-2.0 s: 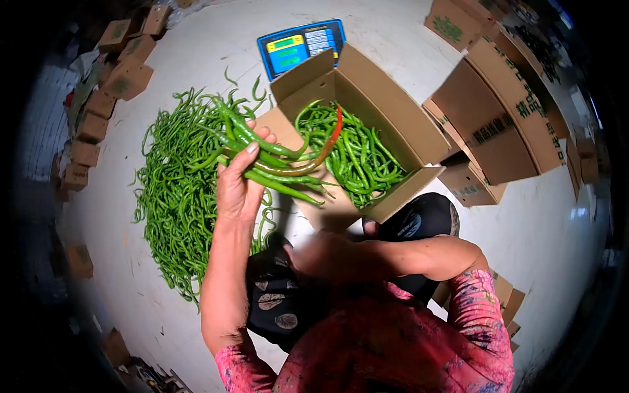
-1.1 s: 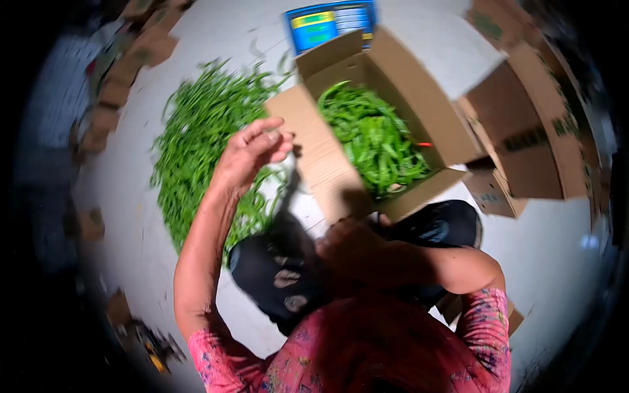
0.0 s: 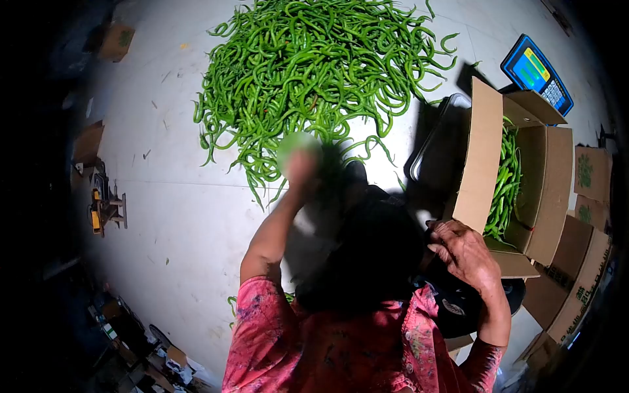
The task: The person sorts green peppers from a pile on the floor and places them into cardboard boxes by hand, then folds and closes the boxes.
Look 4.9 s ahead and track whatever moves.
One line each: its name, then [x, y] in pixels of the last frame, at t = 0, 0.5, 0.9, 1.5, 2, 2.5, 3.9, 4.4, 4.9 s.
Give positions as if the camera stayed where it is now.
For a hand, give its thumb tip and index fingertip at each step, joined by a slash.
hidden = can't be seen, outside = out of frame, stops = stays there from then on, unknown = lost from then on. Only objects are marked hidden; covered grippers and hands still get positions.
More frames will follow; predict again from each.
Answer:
bunch of green peppers: hidden hidden hidden [317, 152] [316, 152] [281, 154] [553, 240] [550, 211] [543, 190]
curled green pepper: hidden hidden hidden hidden hidden hidden [580, 210] [572, 185] hidden
left hand: [316, 179]/[312, 152] [336, 171]/[324, 150] [337, 167]/[324, 149] [337, 167]/[327, 151] [326, 161]/[320, 145] [274, 161]/[281, 136] [541, 278]/[551, 224] [544, 238]/[556, 186] [549, 205]/[552, 154]
right hand: [436, 249]/[436, 227] [441, 255]/[435, 230] [445, 255]/[438, 229] [450, 253]/[445, 230] [450, 252]/[446, 226] [451, 264]/[446, 236] [582, 220]/[576, 207] [576, 210]/[579, 189] [526, 265]/[511, 218]

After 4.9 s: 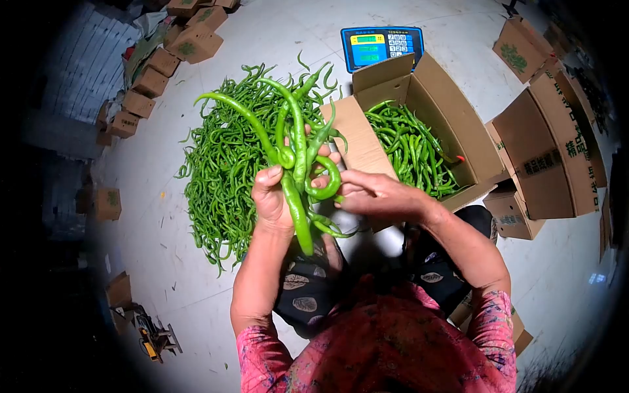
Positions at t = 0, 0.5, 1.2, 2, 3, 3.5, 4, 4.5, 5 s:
bunch of green peppers: [293, 160] [314, 152] [330, 153] [318, 165] [315, 159] [320, 155] [321, 156] [304, 158] [294, 161]
small bunch of curly green peppers: hidden hidden hidden hidden hidden [352, 161] [357, 162] [384, 124] [407, 100]
left hand: [276, 170]/[306, 129] [318, 157]/[317, 130] [347, 172]/[349, 143] [310, 190]/[340, 157] [313, 159]/[327, 132] [327, 147]/[335, 136] [333, 150]/[340, 141] [321, 151]/[326, 143] [303, 154]/[314, 146]
right hand: [342, 203]/[328, 185] [342, 204]/[342, 160] [369, 143]/[351, 146] [397, 119]/[399, 104] [369, 148]/[365, 134] [352, 164]/[344, 147] [350, 173]/[348, 159] [389, 133]/[382, 124] [413, 96]/[410, 98]

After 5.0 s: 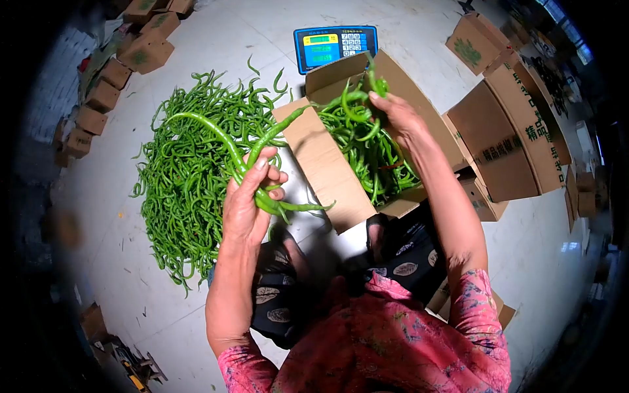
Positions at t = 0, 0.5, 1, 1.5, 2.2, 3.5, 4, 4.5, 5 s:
bunch of green peppers: [252, 169] [254, 168] [302, 162] [359, 144] [299, 168] [308, 92] [378, 126] hidden hidden
left hand: [260, 160]/[272, 152] [246, 154]/[270, 145] [317, 169]/[325, 160] [268, 142]/[297, 144] [247, 134]/[264, 123] [311, 121]/[314, 97] [350, 151]/[361, 134] [219, 242]/[218, 236] [265, 310]/[266, 308]
right hand: [370, 93]/[366, 96] [307, 178]/[300, 172] [352, 111]/[339, 114] [362, 102]/[352, 108] [295, 177]/[287, 159] [332, 264]/[316, 245] [338, 254]/[327, 234] [338, 275]/[325, 266] [343, 256]/[334, 255]

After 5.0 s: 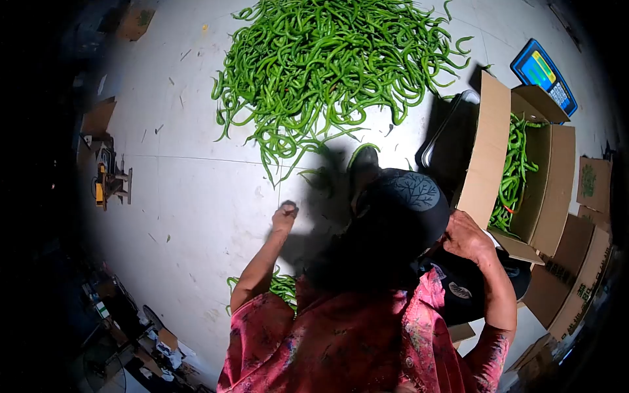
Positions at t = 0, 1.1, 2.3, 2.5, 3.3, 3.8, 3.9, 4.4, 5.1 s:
bunch of green peppers: hidden [294, 144] [286, 151] [291, 146] [308, 148] [297, 146] [295, 143] [316, 159] [310, 158]
left hand: [290, 211]/[292, 210] [308, 158]/[304, 147] [281, 162]/[282, 157] [289, 158]/[289, 154] [312, 155]/[304, 153] [298, 152]/[285, 148] [292, 151]/[288, 147] [309, 164]/[313, 152] [303, 156]/[308, 149]
right hand: [448, 243]/[441, 235] [440, 239]/[432, 215] [436, 228]/[427, 203] [437, 227]/[427, 203] [436, 227]/[426, 199] [434, 229]/[424, 200] [435, 230]/[425, 201] [437, 231]/[426, 200] [435, 226]/[428, 199]

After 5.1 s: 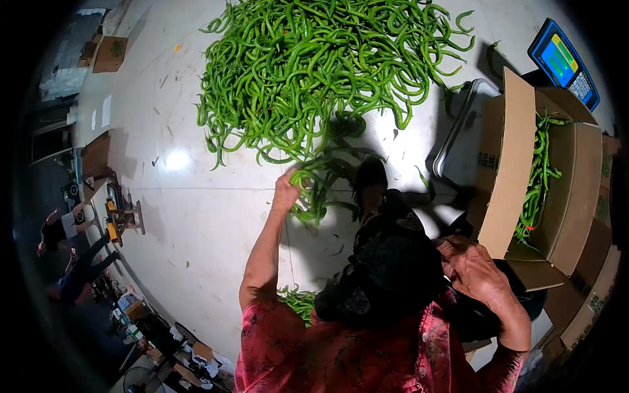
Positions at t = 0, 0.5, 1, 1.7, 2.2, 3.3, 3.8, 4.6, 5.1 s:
bunch of green peppers: [310, 185] [328, 164] [301, 152] [257, 158] [526, 295] [555, 244] [571, 240] [560, 181] [582, 222]
pair of curved green peppers: hidden hidden hidden hidden [397, 324] [479, 288] [498, 289] [578, 283] [560, 249]
slender green pepper: hidden hidden hidden hidden hidden hidden hidden [597, 114] [608, 186]
hooked green pepper: hidden hidden hidden hidden hidden hidden [605, 234] [604, 228] [581, 259]
long green pepper: hidden hidden hidden hidden [475, 332] [538, 270] [558, 271] [510, 253] [522, 299]
left hand: [302, 184]/[306, 174] [333, 169]/[338, 149] [300, 155]/[298, 146] [231, 118]/[231, 90] unknown
right hand: [446, 273]/[439, 245] [446, 276]/[437, 248] [449, 270]/[446, 249] [468, 274]/[466, 252] [496, 321]/[487, 309] outside [515, 319]/[533, 281] [580, 295]/[581, 286] [573, 264]/[574, 240]

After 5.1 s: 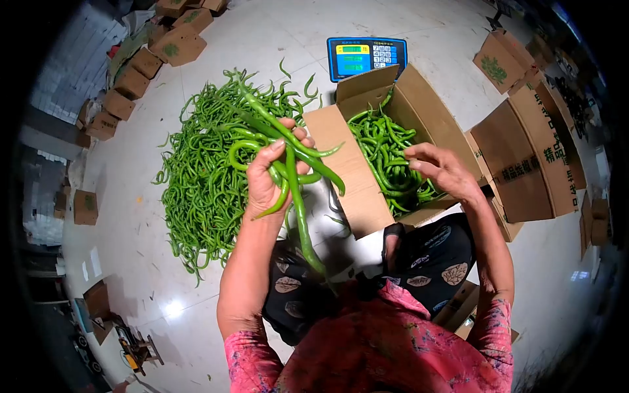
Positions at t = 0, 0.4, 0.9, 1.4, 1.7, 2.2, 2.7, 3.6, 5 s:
bunch of green peppers: [280, 157] [310, 168] [329, 168] [317, 171] [301, 175] [255, 176] [230, 182] [266, 170] [367, 145]
slender green pepper: [280, 128] [325, 143] [380, 130] hidden hidden hidden hidden hidden hidden
hooked green pepper: [316, 164] [340, 192] [350, 184] [341, 172] [324, 174] [323, 152] [392, 188] hidden hidden
long green pepper: [301, 216] [318, 230] [340, 226] [337, 219] [327, 217] [303, 198] [278, 207] [322, 134] hidden
left hand: [278, 144]/[290, 122] [320, 163]/[340, 149] [344, 168]/[362, 158] [328, 164]/[344, 142] [312, 165]/[324, 141] [266, 163]/[272, 152] [239, 167]/[247, 153] [279, 151]/[290, 146] [361, 185]/[361, 173]
right hand: [413, 166]/[408, 153] [354, 150]/[347, 147] [379, 118]/[372, 124] [362, 157]/[365, 171] [329, 185]/[336, 190] [330, 161]/[327, 159] [308, 217]/[307, 208] [319, 181]/[322, 165] [357, 153]/[351, 148]

